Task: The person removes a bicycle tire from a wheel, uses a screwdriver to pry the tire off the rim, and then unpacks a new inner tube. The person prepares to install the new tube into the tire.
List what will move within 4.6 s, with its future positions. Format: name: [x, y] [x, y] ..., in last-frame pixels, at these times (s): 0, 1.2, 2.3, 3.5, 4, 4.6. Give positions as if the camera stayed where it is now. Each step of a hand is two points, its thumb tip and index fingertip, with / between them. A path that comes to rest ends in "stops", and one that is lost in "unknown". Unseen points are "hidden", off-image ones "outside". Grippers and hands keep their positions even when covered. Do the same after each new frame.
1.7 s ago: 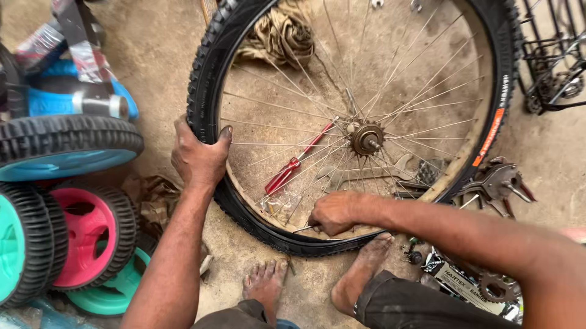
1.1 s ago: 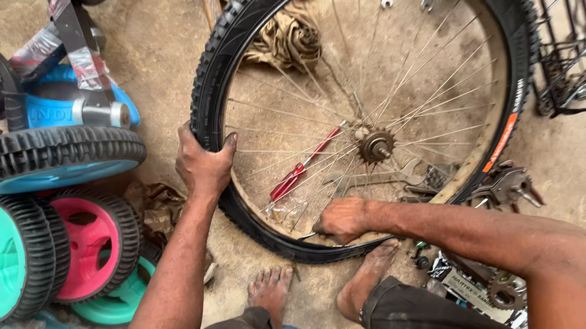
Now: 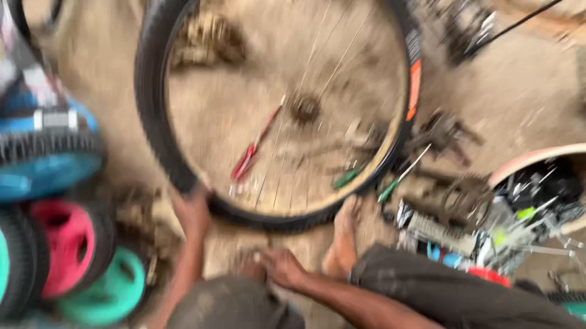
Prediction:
bicycle wheel with black knobby tire: [282, 91] [298, 101] [288, 96] [297, 121] stops
thin metal prying tool: hidden [225, 199] [209, 214] [484, 188] hidden hidden
left hand: [209, 178]/[181, 169] [188, 161]/[144, 150] [184, 159]/[147, 146] [341, 95]/[323, 37] [353, 197]/[360, 157] [361, 188]/[362, 132]
right hand: [258, 259]/[258, 246] [236, 200]/[222, 198] [210, 227]/[207, 230] [512, 204]/[494, 182] [384, 200]/[379, 185] [398, 213]/[401, 196]

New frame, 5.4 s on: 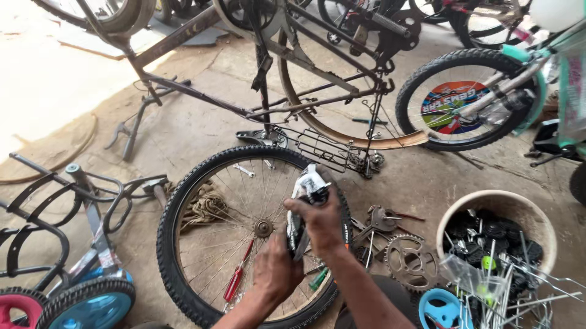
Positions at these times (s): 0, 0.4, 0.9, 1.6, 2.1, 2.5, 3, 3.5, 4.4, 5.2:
black and white plastic tube wrapper: [302, 210] [328, 207] [319, 220] [255, 216] [283, 197] [269, 210] [255, 227] [250, 227] [235, 244] [248, 230]
left hand: [294, 256]/[287, 226] [321, 269]/[310, 240] [302, 245]/[298, 219] [240, 196]/[240, 204] [244, 201]/[243, 203] [261, 207]/[261, 212] [257, 219]/[247, 202] [250, 214]/[247, 202] [211, 186]/[215, 193] [258, 208]/[245, 196]
right hand: [292, 203]/[303, 190] [344, 181]/[331, 175] [363, 177]/[346, 185] [266, 233]/[265, 195] [291, 227]/[299, 189] [267, 225]/[271, 198] [265, 224]/[259, 222] [260, 222]/[254, 210] [249, 247]/[243, 219] [263, 225]/[258, 217]

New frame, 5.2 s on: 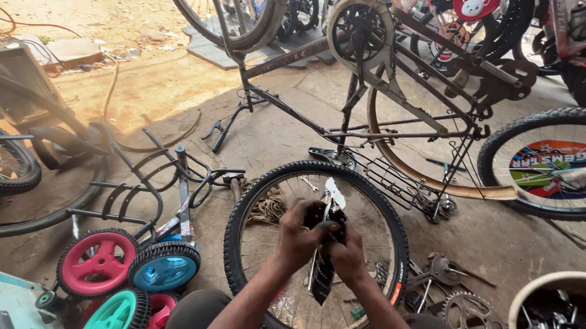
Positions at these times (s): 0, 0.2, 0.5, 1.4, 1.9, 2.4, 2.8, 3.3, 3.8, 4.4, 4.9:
black and white plastic tube wrapper: [326, 239] [327, 245] [328, 243] [293, 237] [306, 270] [299, 277] [296, 279] [286, 243] [304, 246] [308, 244] [305, 233]
left hand: [334, 222]/[324, 208] [330, 222]/[323, 208] [326, 219]/[320, 206] [293, 204]/[296, 207] [320, 227]/[307, 237] [322, 245]/[311, 251] [270, 205]/[278, 219] [285, 209]/[285, 222] [308, 223]/[294, 231] [308, 220]/[298, 229] [308, 214]/[296, 220]
right hand: [330, 240]/[327, 231] [332, 244]/[326, 235] [326, 246]/[323, 229] [317, 234]/[316, 212] [315, 243]/[315, 239] [307, 262]/[313, 257] [337, 271]/[340, 279] [310, 256]/[313, 236] [313, 241]/[311, 231] [318, 234]/[319, 227] [304, 238]/[305, 240]

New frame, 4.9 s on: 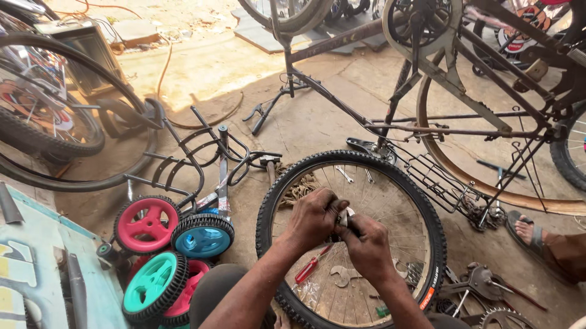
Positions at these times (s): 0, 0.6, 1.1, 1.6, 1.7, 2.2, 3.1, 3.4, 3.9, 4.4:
black and white plastic tube wrapper: [342, 222] [343, 218] [366, 225] [385, 250] [374, 247] [330, 233] [361, 218] [346, 230] [343, 230] [187, 130]
black rubber inner tube: hidden hidden [403, 205] [369, 224] [359, 227] [313, 214] [417, 205] [405, 211] [419, 210] [435, 235]
left hand: [347, 203]/[333, 207] [342, 195]/[337, 210] [294, 178]/[297, 181] [377, 238]/[367, 212] [369, 221]/[361, 214] [311, 183]/[313, 185] [356, 234]/[347, 212] [345, 218]/[338, 228] [329, 217]/[334, 215] [253, 184]/[241, 173]
right hand: [340, 227]/[340, 229] [343, 233]/[349, 236] [448, 210]/[442, 211] [409, 208]/[407, 212] [407, 207]/[405, 211] [362, 224]/[374, 194] [435, 200]/[427, 187] [430, 200]/[411, 197] [456, 192]/[441, 202] [491, 218]/[459, 207]

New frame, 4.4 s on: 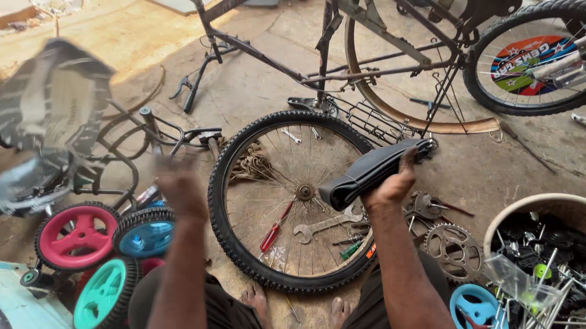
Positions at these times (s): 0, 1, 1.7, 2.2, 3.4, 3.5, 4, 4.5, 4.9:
black and white plastic tube wrapper: [53, 114] [104, 238] stops
black rubber inner tube: [375, 174] [353, 181] [356, 188] [300, 180] [358, 192] [351, 196] [330, 204] [316, 217] [316, 217]
left hand: [185, 164]/[169, 155] [352, 241]/[334, 215] [298, 192]/[273, 161] [249, 159]/[247, 149] [334, 217]/[324, 203] [332, 219]/[318, 214] [323, 218]/[321, 226] [310, 185]/[310, 192] [312, 186]/[310, 201]
right hand: [418, 147]/[392, 144] [391, 147]/[362, 153] [373, 161]/[364, 159] [353, 169]/[353, 161] [397, 152]/[381, 143] [391, 153]/[376, 143] [383, 148]/[377, 153] [307, 212]/[307, 202] [313, 230]/[311, 212]

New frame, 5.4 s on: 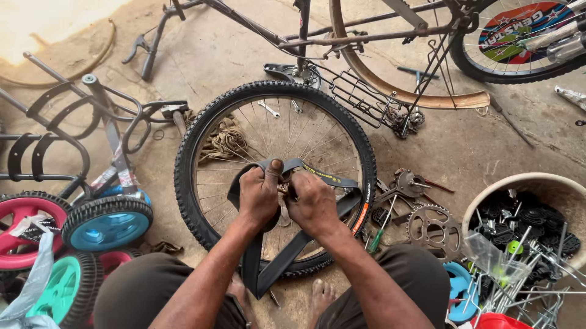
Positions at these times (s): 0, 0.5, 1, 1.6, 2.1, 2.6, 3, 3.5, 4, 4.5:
black rubber inner tube: [284, 208] [281, 206] [284, 206] [285, 204] [283, 204] [283, 203] [283, 204] [292, 202] [289, 194] [281, 192]
left hand: [279, 161]/[278, 178] [278, 158]/[274, 175] [280, 161]/[275, 178] [279, 160]/[277, 172] [278, 160]/[275, 173] [277, 159]/[275, 176] [275, 159]/[274, 177] [289, 148]/[285, 153] [297, 149]/[292, 161] [267, 156]/[260, 168]
right hand: [287, 192]/[294, 182] [290, 188]/[290, 185] [287, 192]/[287, 188] [288, 183]/[282, 189] [285, 186]/[284, 188] [287, 182]/[285, 183] [284, 190]/[277, 181] [379, 146]/[355, 162] [367, 252]/[361, 248] [353, 266]/[354, 257]

